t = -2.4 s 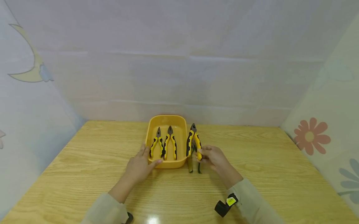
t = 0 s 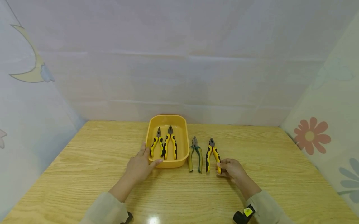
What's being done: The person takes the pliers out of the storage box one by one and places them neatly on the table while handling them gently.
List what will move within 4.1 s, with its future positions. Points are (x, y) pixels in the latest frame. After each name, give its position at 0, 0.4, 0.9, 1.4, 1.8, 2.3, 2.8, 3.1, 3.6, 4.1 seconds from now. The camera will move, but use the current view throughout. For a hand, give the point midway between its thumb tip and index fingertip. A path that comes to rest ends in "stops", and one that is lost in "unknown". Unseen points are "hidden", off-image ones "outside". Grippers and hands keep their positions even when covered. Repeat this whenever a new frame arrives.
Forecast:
right hand: (222, 164) (221, 164) (221, 164) (221, 167) (223, 168) (223, 168) (222, 163) (217, 160) (209, 160) (200, 155)

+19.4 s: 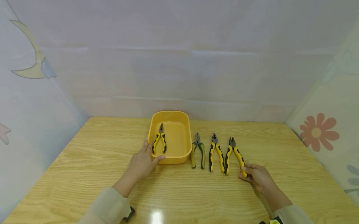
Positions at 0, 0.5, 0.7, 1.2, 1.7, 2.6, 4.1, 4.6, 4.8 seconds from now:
right hand: (247, 168) (246, 168) (246, 169) (245, 169) (242, 162) (214, 157) (192, 150) (190, 148) (188, 147)

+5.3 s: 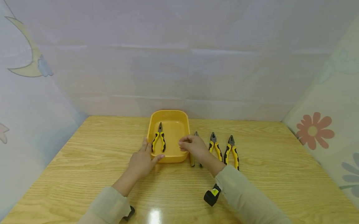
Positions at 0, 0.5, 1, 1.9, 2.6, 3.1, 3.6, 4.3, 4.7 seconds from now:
right hand: (182, 143) (178, 142) (175, 142) (170, 143) (167, 143) stops

